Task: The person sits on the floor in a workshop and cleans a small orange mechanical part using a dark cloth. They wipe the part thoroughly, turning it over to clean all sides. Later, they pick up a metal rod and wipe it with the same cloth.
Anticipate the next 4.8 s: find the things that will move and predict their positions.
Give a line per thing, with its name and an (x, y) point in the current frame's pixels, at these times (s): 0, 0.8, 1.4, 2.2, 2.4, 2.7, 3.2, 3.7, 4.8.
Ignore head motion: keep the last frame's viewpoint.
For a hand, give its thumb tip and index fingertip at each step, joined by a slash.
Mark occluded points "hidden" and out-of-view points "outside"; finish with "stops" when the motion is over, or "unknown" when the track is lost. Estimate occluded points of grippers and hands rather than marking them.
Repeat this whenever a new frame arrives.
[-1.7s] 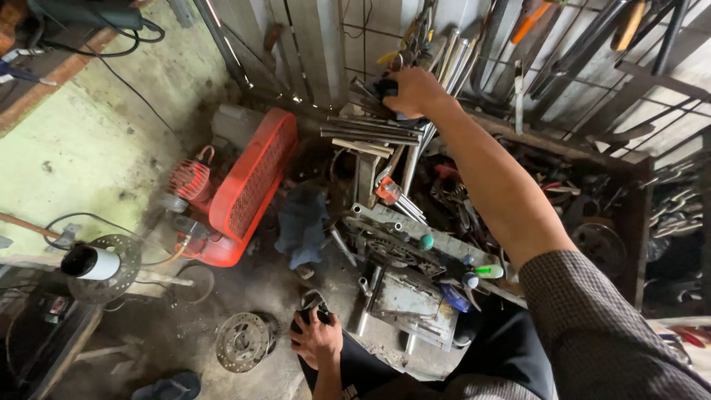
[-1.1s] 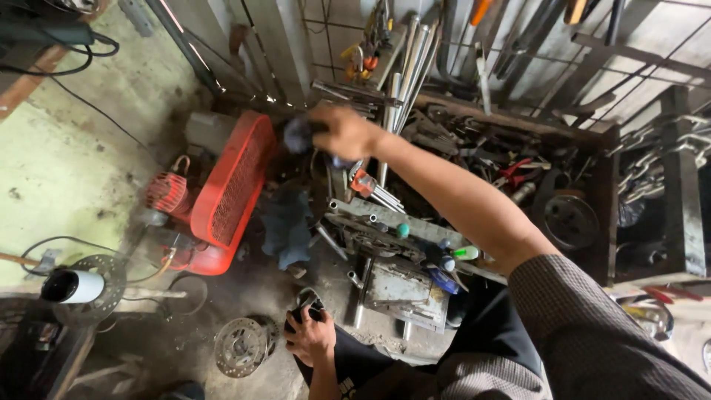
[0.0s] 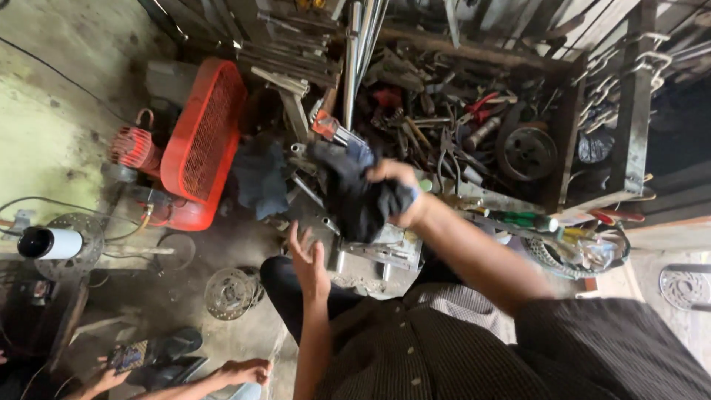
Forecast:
dark cloth with blue patches: (358, 194) (383, 266) (384, 270) (387, 272) (391, 278) (417, 265) (432, 165) (412, 164) hidden
orange hex key holder with keys: (325, 124) (325, 124) (323, 131) (336, 123) (353, 125) (367, 133) (371, 141) (361, 138) (370, 138)
left hand: (317, 243)/(295, 223) (352, 233)/(339, 223) (318, 129)/(310, 132) (331, 130)/(331, 124) (348, 132)/(346, 123) (359, 136)/(358, 132) (363, 143)/(361, 139) stops
right hand: (370, 172)/(336, 169) (381, 270)/(377, 260) (383, 265)/(379, 260) (386, 268)/(382, 261) (386, 278)/(382, 266) (424, 252)/(415, 246) (408, 150)/(407, 130) (370, 144)/(389, 138) unknown

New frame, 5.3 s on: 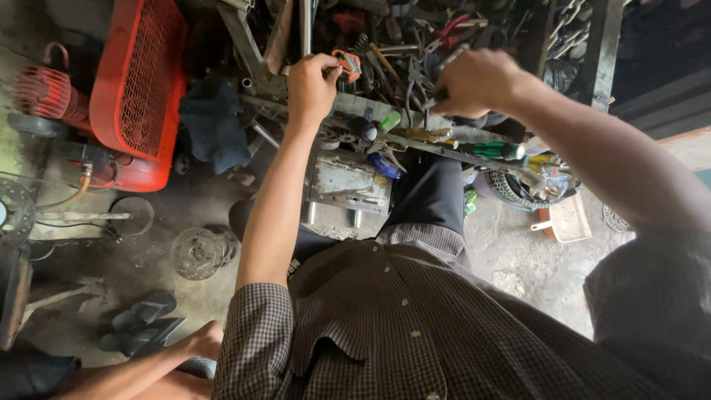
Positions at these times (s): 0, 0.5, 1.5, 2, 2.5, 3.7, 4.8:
dark cloth with blue patches: (489, 106) (483, 96) (414, 87) (419, 87) (412, 87) (490, 36) (485, 91)
orange hex key holder with keys: (348, 67) (348, 70) (362, 70) (369, 77) (376, 82) (390, 86) (366, 83)
large silver hex key: (433, 103) (429, 125) stops
left hand: (340, 67)/(336, 62) (339, 70)/(336, 66) (369, 70)/(367, 62) (367, 66)/(363, 66) (371, 69)/(370, 59) (392, 86)/(385, 80) (374, 94)/(367, 69)
right hand: (428, 111)/(440, 98) (418, 83)/(432, 77) (374, 79)/(395, 62) (364, 67)/(396, 59) (377, 58)/(389, 60) (433, 33)/(429, 37) (463, 52)/(461, 50)

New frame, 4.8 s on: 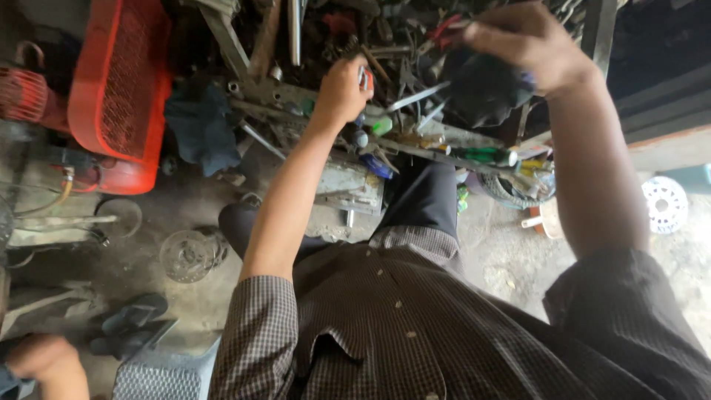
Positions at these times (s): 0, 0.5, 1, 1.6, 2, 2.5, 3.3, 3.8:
dark cloth with blue patches: (484, 87) (407, 204) (331, 198) (287, 86) (252, 98) (243, 97) stops
orange hex key holder with keys: (363, 78) (304, 98) (163, 145) (56, 299) (100, 300) (232, 221) (346, 223) (349, 228)
right hand: (464, 47)/(461, 45) (388, 171)/(380, 175) (349, 184)/(329, 182) (309, 72)/(301, 42) (279, 99)/(258, 36) (301, 197)/(293, 182) (346, 225)/(350, 214) (352, 231)/(360, 231)

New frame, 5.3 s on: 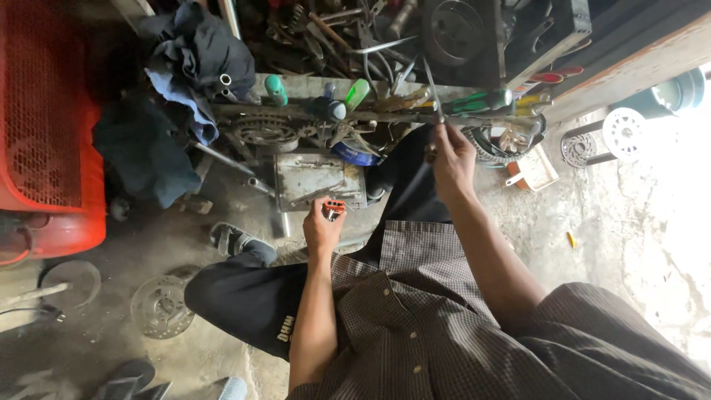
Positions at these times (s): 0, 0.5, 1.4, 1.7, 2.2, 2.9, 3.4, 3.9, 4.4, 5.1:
orange hex key holder with keys: (333, 208) (333, 211) (348, 207) (349, 211) (347, 210) (332, 209) (332, 206) (333, 207) (335, 207) (350, 209)
thin silver hex key: hidden hidden hidden hidden (363, 208) (403, 148) (439, 93) (444, 98) stops
left hand: (345, 212)/(327, 198) (344, 213)/(328, 201) (353, 214)/(339, 198) (352, 214)/(345, 198) (351, 213)/(342, 200) (341, 214)/(323, 199) (344, 212)/(326, 197) (345, 213)/(327, 198) (347, 211)/(327, 199) (346, 218)/(342, 201)
right hand: (443, 125)/(433, 126) (405, 176)/(408, 175) (362, 205)/(359, 215) (360, 209)/(363, 223) (368, 200)/(370, 213) (556, 133)/(531, 149) (452, 123)/(445, 132) (450, 128)/(457, 127) (405, 183)/(405, 190) (349, 220)/(351, 219)

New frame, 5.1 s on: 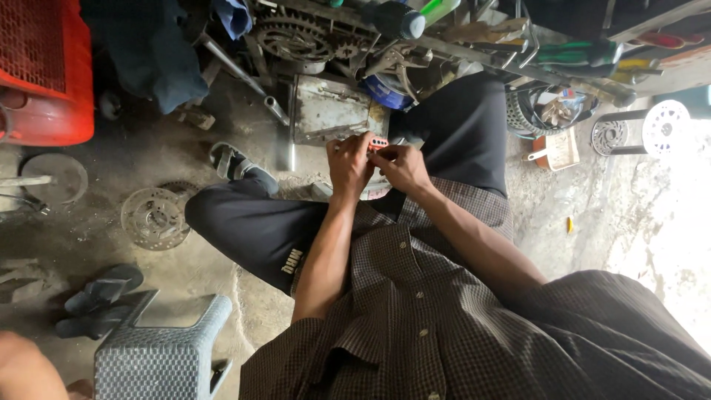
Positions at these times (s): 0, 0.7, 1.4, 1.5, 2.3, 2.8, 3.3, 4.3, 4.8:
orange hex key holder with keys: (377, 144) (382, 144) (363, 138) (366, 136) (363, 133) (360, 138) (371, 143) (360, 142) (360, 142)
thin silver hex key: hidden (388, 152) (413, 107) (431, 117) (502, 24) hidden hidden (494, 30) (494, 30)
thin silver hex key: hidden hidden hidden hidden hidden hidden hidden (477, 91) (508, 39)
left hand: (370, 154)/(370, 133) (379, 152)/(380, 135) (366, 147)/(363, 131) (369, 147)/(362, 129) (367, 144)/(359, 125) (368, 144)/(359, 127) (373, 151)/(368, 135) (364, 150)/(356, 134) (365, 151)/(356, 134)
right hand: (374, 155)/(375, 156) (392, 146)/(394, 148) (455, 102)/(447, 121) (488, 103)/(474, 127) (530, 52)/(531, 52) (471, 109)/(473, 102) (376, 154)/(382, 153) (528, 129)/(509, 145) (533, 65)/(521, 74)

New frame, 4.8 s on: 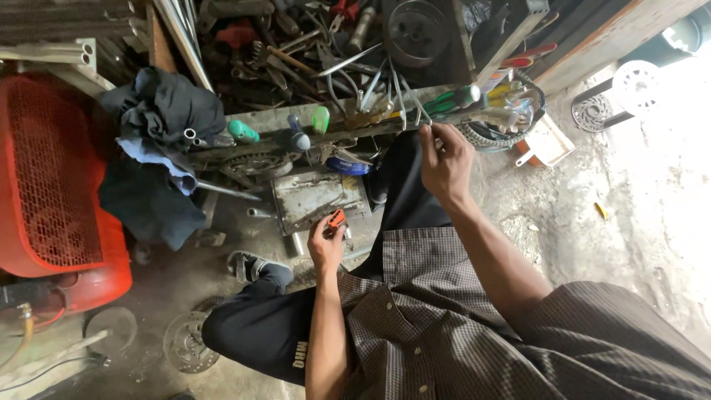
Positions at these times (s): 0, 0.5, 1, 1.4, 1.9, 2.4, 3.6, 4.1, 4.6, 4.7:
orange hex key holder with keys: (336, 221) (337, 222) (339, 221) (333, 222) (323, 237) (345, 231) (365, 220) (359, 234) (333, 246) (336, 243)
left hand: (343, 227)/(330, 216) (344, 228)/(331, 217) (346, 228)/(332, 217) (338, 226)/(326, 220) (328, 238)/(321, 238) (355, 230)/(334, 227) (375, 229)/(347, 209) (372, 246)/(334, 231) (327, 252)/(310, 241) (328, 248)/(312, 239)
right hand: (425, 127)/(424, 134) (414, 126)/(415, 136) (420, 136)/(416, 149) (366, 226)/(365, 213) (356, 252)/(352, 243) (370, 244)/(355, 221) (382, 232)/(365, 219) (392, 240)/(373, 217) (362, 254)/(351, 225) (355, 259)/(348, 226)

